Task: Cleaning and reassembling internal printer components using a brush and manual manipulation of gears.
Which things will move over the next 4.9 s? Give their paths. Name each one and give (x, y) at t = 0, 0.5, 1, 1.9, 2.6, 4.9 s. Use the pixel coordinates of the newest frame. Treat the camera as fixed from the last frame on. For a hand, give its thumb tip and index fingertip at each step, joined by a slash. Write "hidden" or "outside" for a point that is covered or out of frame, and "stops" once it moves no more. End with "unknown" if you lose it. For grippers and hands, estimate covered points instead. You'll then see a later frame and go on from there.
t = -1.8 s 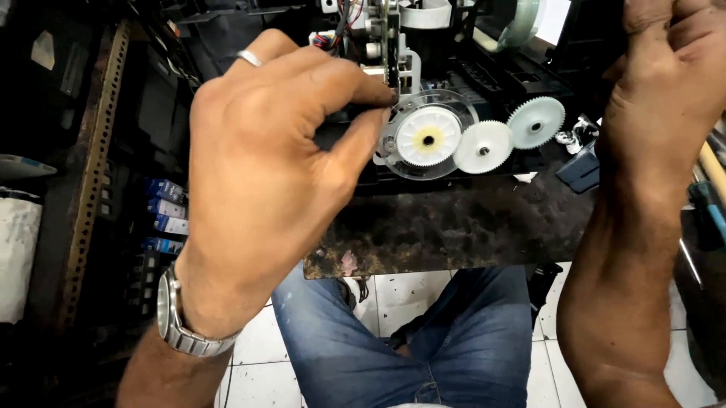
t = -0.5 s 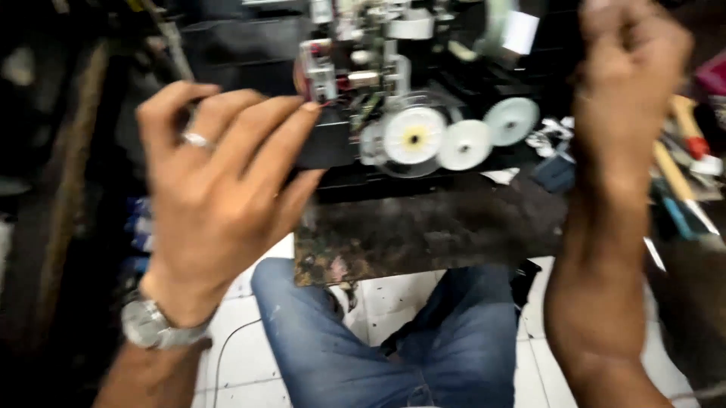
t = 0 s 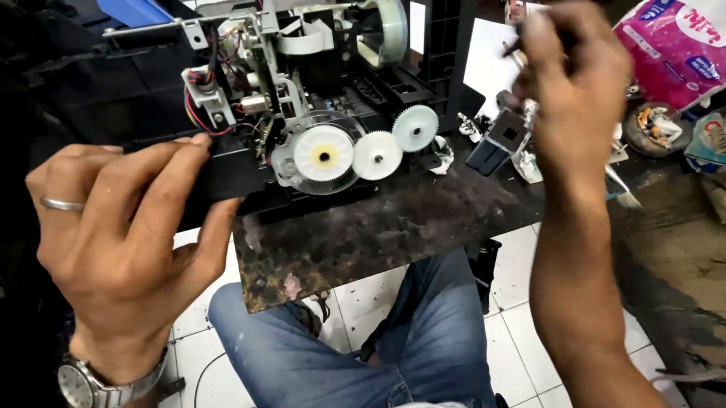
open black printer chassis: (289, 96) (286, 98) (274, 103) (279, 95) (281, 94) (266, 111)
long screwdriver with teal and black handle: (559, 127) (559, 127) (559, 127) (559, 127) (552, 103) hidden
left hand: (238, 180)/(200, 143) (236, 179)/(201, 140) (230, 176)/(196, 137) (227, 185)/(196, 146) (234, 184)/(202, 145) (222, 180)/(175, 139)
right hand: (528, 20)/(517, 34) (445, 188)/(439, 180) (450, 188)/(457, 179) (630, 238)/(637, 240) (546, 108)/(562, 108) unknown

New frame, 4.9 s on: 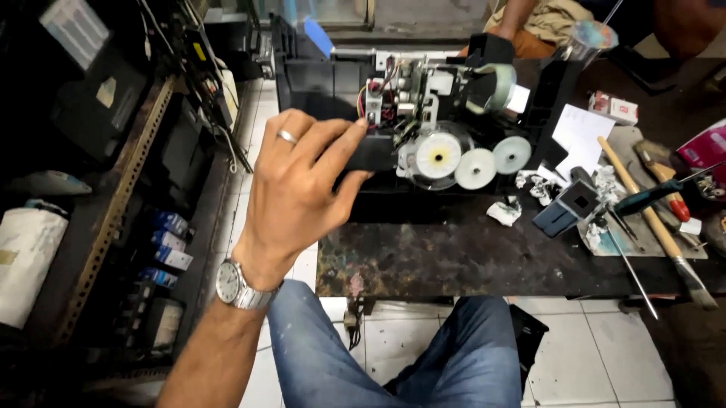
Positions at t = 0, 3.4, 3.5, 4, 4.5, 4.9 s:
open black printer chassis: (420, 119) (409, 111) (409, 112) (406, 111) (413, 109) (422, 115)
long screwdriver with teal and black handle: hidden hidden hidden hidden (700, 179) outside
left hand: (367, 162)/(362, 123) (328, 144)/(379, 118) (332, 146)/(380, 112) (335, 148)/(379, 115) (351, 144)/(393, 101) (356, 150)/(403, 100)

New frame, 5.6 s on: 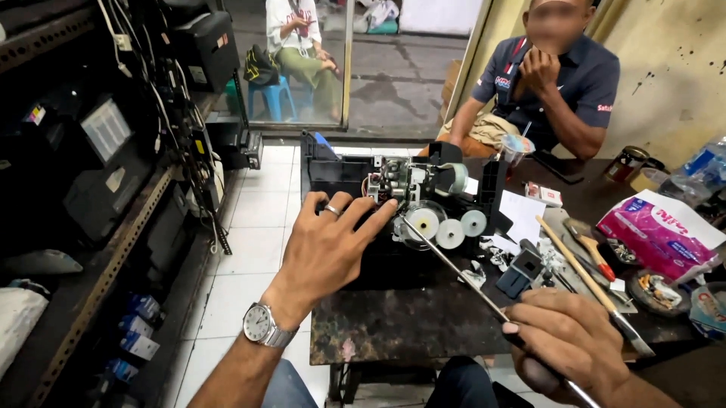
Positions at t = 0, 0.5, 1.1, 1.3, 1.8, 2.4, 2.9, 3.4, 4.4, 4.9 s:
long screwdriver with teal and black handle: (533, 351) (533, 340) (536, 343) (535, 345) (524, 361) (512, 362) (527, 335) (538, 303) (539, 305) (549, 308)
right hand: (520, 354)/(517, 328) (515, 333)/(514, 320) (517, 342)/(509, 312) (514, 348)/(497, 309) (466, 335)/(478, 307) (482, 353)/(450, 304) (487, 307)/(449, 278) (496, 268)/(443, 261) (468, 273)/(446, 262) (471, 273)/(453, 257)

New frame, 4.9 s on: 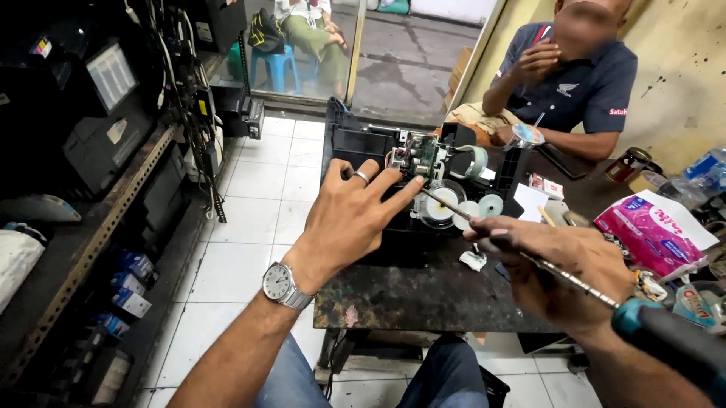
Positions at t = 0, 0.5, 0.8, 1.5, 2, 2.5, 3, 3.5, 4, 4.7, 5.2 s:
open black printer chassis: (421, 173) (422, 183) (420, 195) (389, 224) (385, 225) (390, 231) (391, 226) (389, 229) (393, 218) (390, 225) (396, 227)
long screwdriver with teal and black handle: (573, 280) (644, 289) (566, 279) (506, 271) (512, 280) (514, 287) (512, 279) (510, 277) (528, 276) (509, 289) (494, 283)
left hand: (379, 207)/(419, 178) (374, 217)/(415, 186) (380, 232)/(412, 213) (367, 302)/(381, 290) (395, 304)/(387, 299) (391, 301)/(390, 300) (391, 296)/(388, 297) (392, 307)/(387, 304) (392, 302)/(391, 302) (380, 310)/(380, 303) (382, 304)/(375, 294)
right hand: (496, 245)/(480, 227) (573, 277)/(549, 273) (550, 291)/(552, 287) (479, 282)/(483, 281) (483, 290)/(487, 295) (489, 299)/(496, 304) (493, 300)/(518, 323) (494, 299)/(518, 320) (529, 297)/(523, 327) (509, 306)/(515, 296) (505, 299)/(515, 303)

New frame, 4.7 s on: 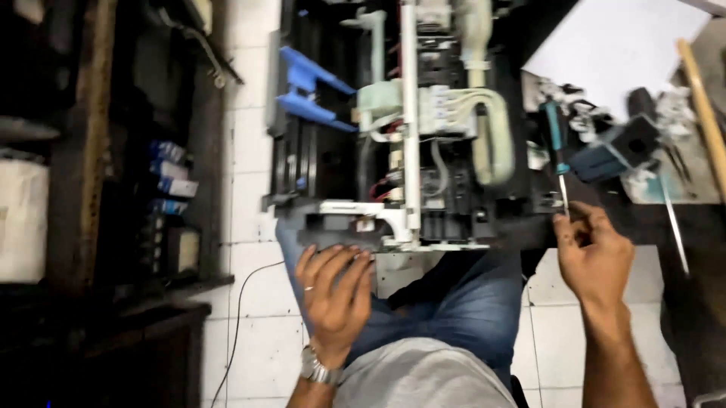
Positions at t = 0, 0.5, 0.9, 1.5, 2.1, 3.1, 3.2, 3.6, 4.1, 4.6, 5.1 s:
long screwdriver with teal and black handle: (566, 204) (553, 190) (551, 192) (547, 200) stops
left hand: (368, 264)/(368, 257) (367, 265)/(358, 252) (375, 271)/(363, 247) (260, 280)/(267, 293) (227, 143)/(229, 115) (336, 137)/(347, 155) (334, 138)/(346, 154) (369, 142)/(357, 146) (371, 133)/(360, 126) (369, 115)/(346, 136) (373, 128)/(347, 139)
right hand: (562, 220)/(574, 205) (559, 207)/(572, 212) (552, 208)/(570, 211) (601, 230)/(583, 268) (572, 209)/(524, 206) (620, 217)/(581, 213) (620, 213)/(577, 211) (629, 215)/(584, 214) (631, 220)/(586, 216) (634, 223)/(588, 220) (629, 225)/(589, 222)

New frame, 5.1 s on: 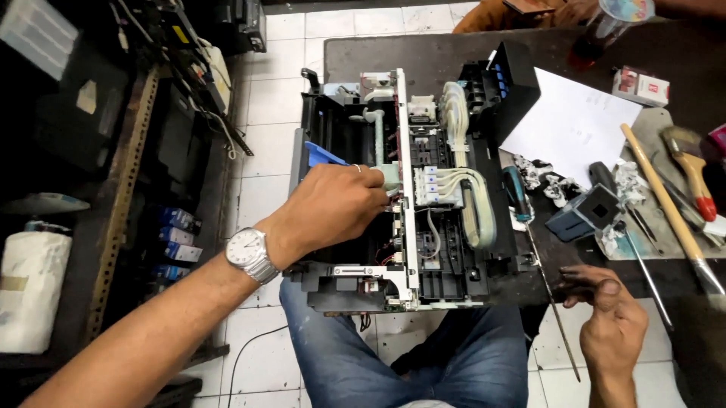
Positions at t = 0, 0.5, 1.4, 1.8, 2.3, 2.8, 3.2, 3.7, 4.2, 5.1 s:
left hand: (381, 201)/(359, 210) (366, 197)/(366, 208) (372, 192)/(366, 206) (370, 190)/(366, 202) (371, 197)/(373, 208) (367, 207)/(368, 205) (296, 290)/(289, 275) (230, 317)/(203, 293) (317, 191)/(300, 155) (343, 210)/(329, 198)
right hand: (606, 278)/(573, 277) (612, 282)/(576, 279) (607, 283)/(570, 281) (605, 282)/(571, 280) (588, 282)/(575, 300) (589, 285)/(576, 312) (577, 286)/(561, 302) (559, 225)/(554, 235) (562, 256)/(553, 276) (698, 251)/(720, 255)

